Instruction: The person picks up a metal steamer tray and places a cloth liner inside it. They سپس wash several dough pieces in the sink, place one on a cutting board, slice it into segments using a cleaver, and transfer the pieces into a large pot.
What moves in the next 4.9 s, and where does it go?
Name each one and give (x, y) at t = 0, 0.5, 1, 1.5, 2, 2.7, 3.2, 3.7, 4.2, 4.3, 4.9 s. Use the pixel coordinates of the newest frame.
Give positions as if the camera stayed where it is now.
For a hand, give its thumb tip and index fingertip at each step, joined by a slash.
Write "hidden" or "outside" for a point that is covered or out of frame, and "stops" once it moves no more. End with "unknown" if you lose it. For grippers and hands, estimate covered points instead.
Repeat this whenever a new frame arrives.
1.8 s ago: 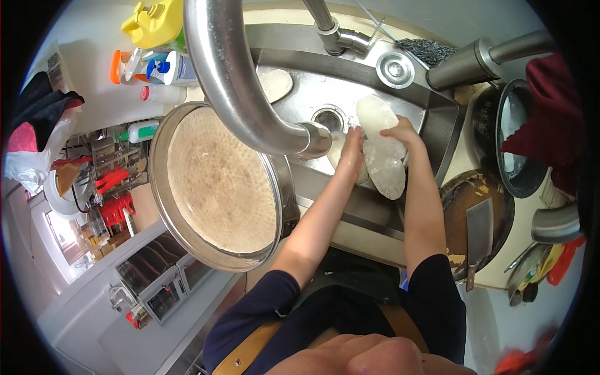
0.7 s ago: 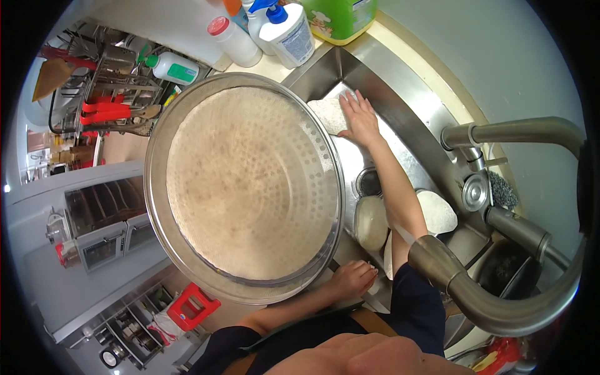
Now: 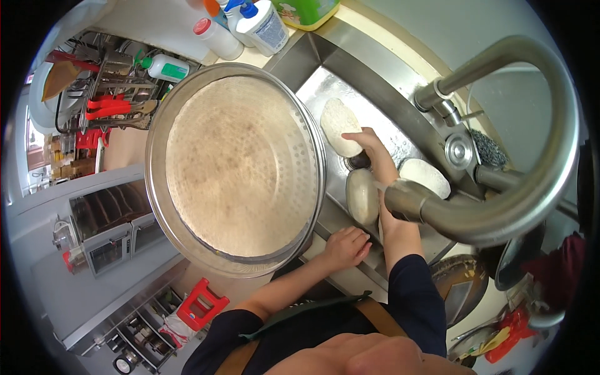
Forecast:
large peeled white taro piece: (341, 128) (381, 184) (375, 199) (374, 189) (400, 203) (381, 214) (390, 225) (395, 243) (390, 252) (388, 253) (388, 267)
steel cleaver with wooden handle: (452, 310) (452, 310) (452, 310) (452, 310) (452, 310) (452, 310) (452, 310) (448, 300) (440, 300) (437, 300) (437, 294)
left hand: (368, 246)/(369, 238) (366, 207)/(349, 183) (359, 164)/(386, 168) (355, 149)/(378, 144) (372, 140)/(392, 140) (360, 166)/(379, 168) (370, 181)/(389, 185) (377, 191)/(393, 198) (378, 200)/(395, 205) (376, 202)/(395, 207) (365, 215)/(388, 214)
right hand: (344, 134)/(351, 129) (375, 192)/(382, 175) (353, 216)/(368, 192) (372, 185)/(379, 169) (435, 218)/(434, 212) (472, 96)/(475, 95) (393, 245)/(410, 235) (424, 332)/(435, 329) (415, 341)/(422, 341) (411, 340)/(417, 340) (412, 334)/(417, 335)

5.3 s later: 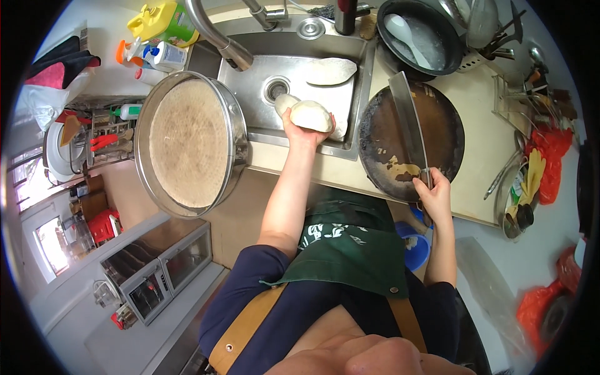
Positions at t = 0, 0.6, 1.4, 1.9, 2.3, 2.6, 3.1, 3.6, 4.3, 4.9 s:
large peeled white taro piece: (311, 116) (413, 129) (412, 120) (414, 112) (411, 115) (424, 135) (431, 150) (420, 149) stops
steel cleaver with wooden handle: (410, 123) (465, 157) (458, 163) (469, 174) (470, 162) (467, 160) (460, 156) (450, 154) (450, 147) (442, 142)
left hand: (286, 109)/(307, 101) (406, 122)/(406, 111) (412, 136)/(386, 111) (412, 135)/(401, 95) (415, 121)/(396, 84) (419, 149)/(426, 113) (416, 163)/(424, 129) (406, 164)/(414, 128) (399, 171)/(396, 135) (396, 168)/(394, 132)
right hand: (415, 180)/(420, 181) (450, 203)/(454, 207) (443, 207)/(447, 213) (437, 212)/(440, 217) (453, 204)/(455, 207) (455, 200)/(457, 204) (456, 195)/(461, 185) (449, 196)/(454, 186) (449, 184)/(452, 183) (443, 179)/(446, 181)

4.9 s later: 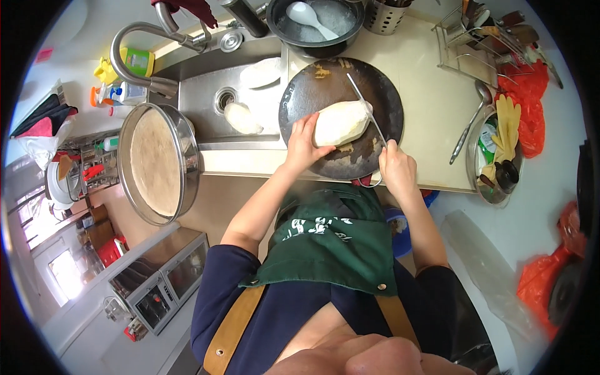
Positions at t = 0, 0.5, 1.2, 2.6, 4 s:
steel cleaver with wooden handle: (367, 110) (366, 109) (374, 117) (360, 129) (364, 129)
left hand: (330, 148)/(315, 113) (338, 119)/(326, 86) (382, 75)/(385, 51) (387, 97)/(395, 75) (398, 89)/(412, 55)
right hand: (382, 149)/(387, 151) (380, 145)/(386, 147) (382, 147)/(387, 148) (371, 162)/(376, 160) (368, 163)/(372, 164)

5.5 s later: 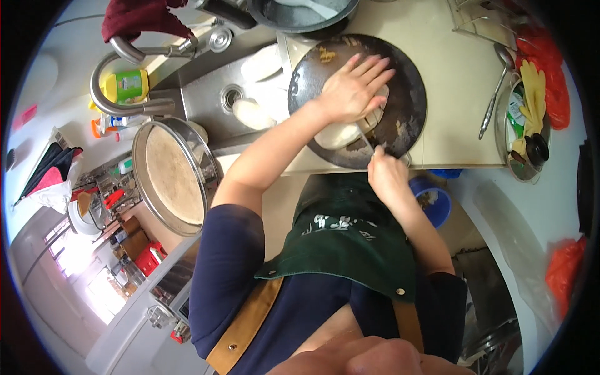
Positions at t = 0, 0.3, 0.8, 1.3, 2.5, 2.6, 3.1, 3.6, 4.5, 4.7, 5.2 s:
steel cleaver with wooden handle: (358, 129) (362, 124) (354, 130) (349, 131) (344, 137) (345, 142) (338, 143) (341, 143) (333, 140) (335, 136) (329, 144)
left hand: (386, 103)/(394, 74) (377, 77)/(379, 38) (376, 97)/(382, 64) (367, 94)/(371, 64) (365, 90)/(369, 58) (363, 90)/(366, 54) (357, 104)/(361, 75) unknown
right hand: (373, 162)/(378, 162) (378, 159)/(383, 158) (372, 165)/(378, 165) (368, 160)/(373, 159) (364, 166)/(371, 168) (364, 173)/(371, 174) (357, 174)/(364, 176) (360, 177)/(367, 178) (355, 172)/(362, 172) (359, 175)/(366, 175) (353, 184)/(359, 184)

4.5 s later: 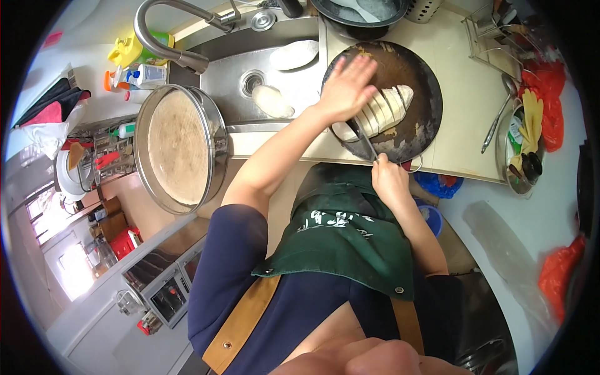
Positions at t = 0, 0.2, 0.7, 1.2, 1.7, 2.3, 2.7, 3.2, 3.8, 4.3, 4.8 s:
steel cleaver with wooden handle: (358, 130) (362, 126) (356, 132) (368, 128) (360, 127) (360, 132) (356, 131) (418, 126) (417, 145) (373, 125) (372, 112)
left hand: (369, 89)/(370, 65) (336, 115)/(328, 101) (345, 142)/(335, 123) (350, 137)/(342, 120) (329, 106)/(323, 89) (386, 97)/(389, 68) (329, 96)/(324, 78) unknown
right hand: (375, 164)/(381, 165) (380, 166)/(385, 167) (373, 174)/(378, 175) (380, 170)/(385, 171) (374, 170)/(380, 170) (374, 170)/(380, 171) (373, 170)/(379, 172) (409, 166)/(408, 167) (419, 182)/(419, 180) (416, 121)/(415, 117) (410, 103)/(412, 99)

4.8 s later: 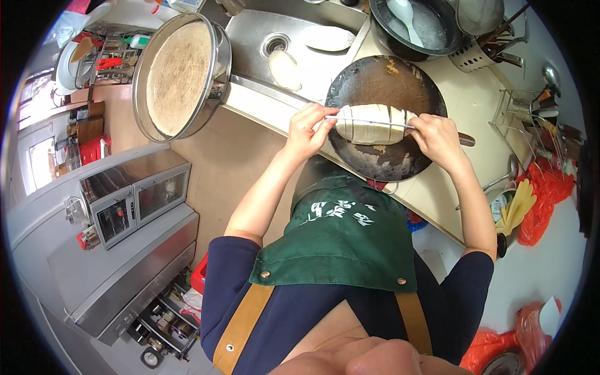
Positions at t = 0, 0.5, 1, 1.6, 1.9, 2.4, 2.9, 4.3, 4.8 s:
steel cleaver with wooden handle: (371, 123) (381, 124) (383, 124) (378, 121) (378, 120) (383, 125) (390, 135) (389, 132) (387, 123)
left hand: (332, 119)/(335, 112) (343, 120)/(344, 116) (342, 120)/(344, 117) (340, 119)/(341, 114) (351, 114)/(354, 99) (401, 108)/(400, 70) (387, 131)/(385, 114) (382, 138)/(373, 126) (391, 134)/(380, 123)

